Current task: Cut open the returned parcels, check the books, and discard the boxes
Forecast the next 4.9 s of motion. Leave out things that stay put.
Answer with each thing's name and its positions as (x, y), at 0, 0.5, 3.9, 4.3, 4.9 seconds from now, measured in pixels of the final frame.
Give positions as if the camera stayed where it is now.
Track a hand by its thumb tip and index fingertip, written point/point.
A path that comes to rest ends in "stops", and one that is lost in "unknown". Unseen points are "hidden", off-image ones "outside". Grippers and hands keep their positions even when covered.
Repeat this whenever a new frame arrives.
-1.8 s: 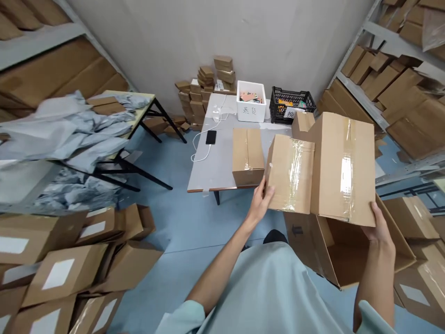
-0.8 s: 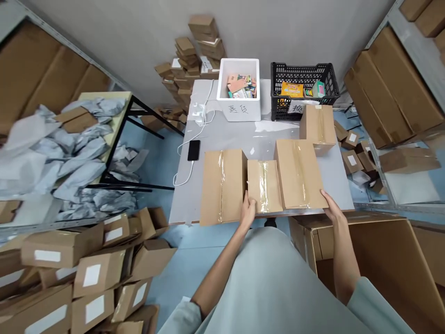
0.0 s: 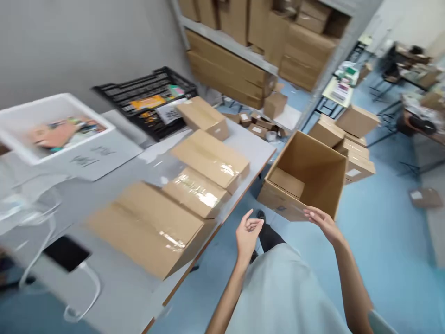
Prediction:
oblong cardboard box with white label: (203, 118) (203, 118) (204, 115) (217, 115) (226, 148)
left hand: (263, 218)/(253, 209) (336, 237)/(320, 226) unknown
right hand: (309, 210)/(304, 206) (373, 248)/(356, 238) (217, 116)/(220, 121) (231, 121)/(233, 125) (223, 170)/(231, 178)

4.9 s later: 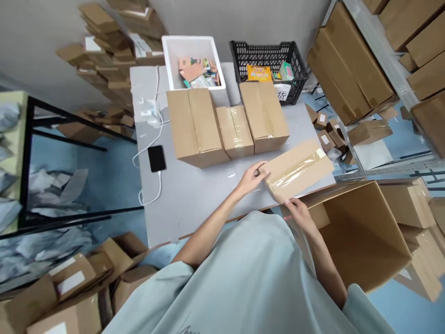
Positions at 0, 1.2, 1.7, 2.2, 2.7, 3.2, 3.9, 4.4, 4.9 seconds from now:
oblong cardboard box with white label: (298, 171) (250, 188) (240, 186) (241, 187) (240, 183) (241, 191) (243, 192) (238, 187) (241, 185)
left hand: (269, 171)/(269, 164) (233, 217)/(227, 204) (218, 208)/(213, 200) (208, 210)/(215, 206) (208, 210)/(213, 204) (212, 200)/(211, 199) (228, 211)/(222, 205) (214, 203)/(217, 200) (205, 203)/(215, 201)
right hand: (284, 199)/(283, 204) (269, 195)/(270, 190) (267, 185)/(265, 181) (273, 189)/(272, 185) (269, 190)/(267, 186) (263, 182)/(267, 188) (262, 198)/(264, 191) (265, 188)/(264, 187) (268, 187)/(266, 187)

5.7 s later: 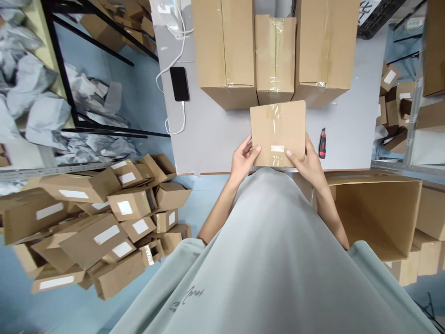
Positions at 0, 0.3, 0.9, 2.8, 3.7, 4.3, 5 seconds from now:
large taped cardboard box: (325, 48) (325, 48) (325, 48) (325, 48) (336, 31) (393, 52) (391, 31)
small taped cardboard box: (275, 58) (275, 58) (275, 58) (275, 58) (276, 60) (334, 69) (336, 62)
medium taped cardboard box: (225, 51) (225, 51) (225, 51) (225, 51) (227, 24) (296, 43) (292, 41)
oblong cardboard box with white label: (278, 135) (263, 138) (287, 143) (260, 139) stops
left hand: (260, 147)/(254, 133) (245, 147)/(240, 135) unknown
right hand: (286, 152)/(298, 127) (274, 151)/(280, 132) (315, 158)/(323, 141) (295, 140)/(293, 134) (328, 81)/(333, 85) (378, 95)/(377, 95) (316, 145)/(319, 144)

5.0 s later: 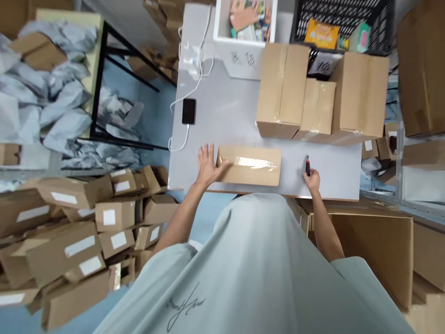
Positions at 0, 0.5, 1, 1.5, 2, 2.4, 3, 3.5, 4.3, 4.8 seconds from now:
oblong cardboard box with white label: (249, 165) (248, 165) (249, 168) (250, 167) (250, 167) (251, 166) (250, 166) (246, 165) (244, 166) (238, 163)
red and black utility knife: (308, 167) (262, 154) (225, 167) (223, 169) (222, 170) (224, 170) (217, 168) (257, 168) (290, 172) (279, 170)
left hand: (230, 162)/(212, 144) (227, 175)/(224, 150) (227, 180)/(229, 152) unknown
right hand: (304, 174)/(307, 172) (263, 156)/(272, 157) (231, 171)/(243, 168) (229, 172)/(241, 168) (227, 172)/(240, 169) (228, 172)/(241, 170) (223, 169)/(234, 166) (265, 167)/(270, 168) (281, 168)/(285, 175) (269, 166)/(273, 170)

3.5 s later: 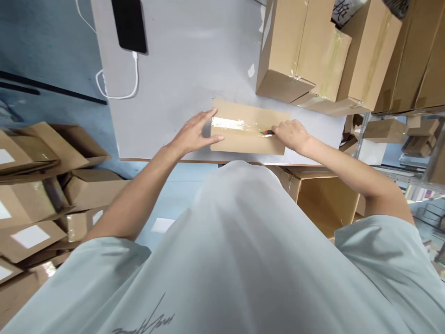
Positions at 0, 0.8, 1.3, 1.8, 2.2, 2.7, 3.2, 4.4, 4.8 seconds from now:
oblong cardboard box with white label: (249, 128) (242, 129) (235, 125) (268, 128) (270, 121) (268, 125) (267, 126) (264, 122) (260, 120)
red and black utility knife: (270, 132) (287, 140) (282, 137) (308, 128) (305, 126) (253, 136) (248, 134) (303, 145) (298, 136)
left hand: (224, 139)/(216, 109) (221, 136)/(202, 108) (196, 137)/(182, 107) (241, 136)/(239, 118) (246, 97)/(247, 87) (247, 105)/(245, 94) (247, 106)/(242, 93) (292, 126)/(297, 121) (291, 129)/(294, 127)
right hand: (276, 132)/(277, 134) (280, 136)/(282, 143) (274, 132)/(274, 137) (296, 131)/(298, 137) (297, 129)/(298, 134) (250, 143)/(255, 127) (246, 142)/(252, 126) (302, 153)/(307, 138) (299, 144)/(299, 130)

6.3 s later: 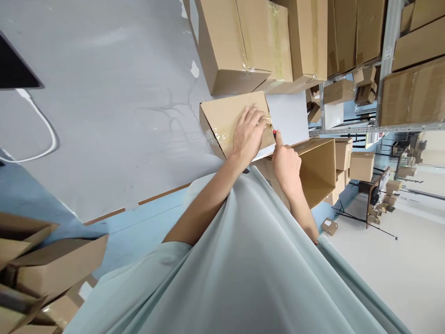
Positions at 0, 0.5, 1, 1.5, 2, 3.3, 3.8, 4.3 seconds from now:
oblong cardboard box with white label: (237, 125) (236, 124) (239, 121) (237, 119) (239, 117) (238, 120) (198, 131) (221, 134)
red and black utility knife: (275, 134) (272, 123) (282, 172) (278, 134) (273, 133) (286, 136) (247, 125) (261, 123)
left hand: (273, 125)/(272, 125) (264, 123)/(270, 123) (264, 120)/(270, 120) (266, 127)/(264, 121) (265, 125)/(260, 120) (262, 129)/(256, 120) (189, 151)/(173, 133) (197, 152)/(181, 141)
right hand: (281, 152)/(279, 132) (275, 140)/(276, 118) (284, 176)/(283, 169) (279, 142)/(278, 127) (277, 140)/(272, 125) (289, 142)/(286, 127) (243, 122)/(242, 128) (263, 128)/(260, 128)

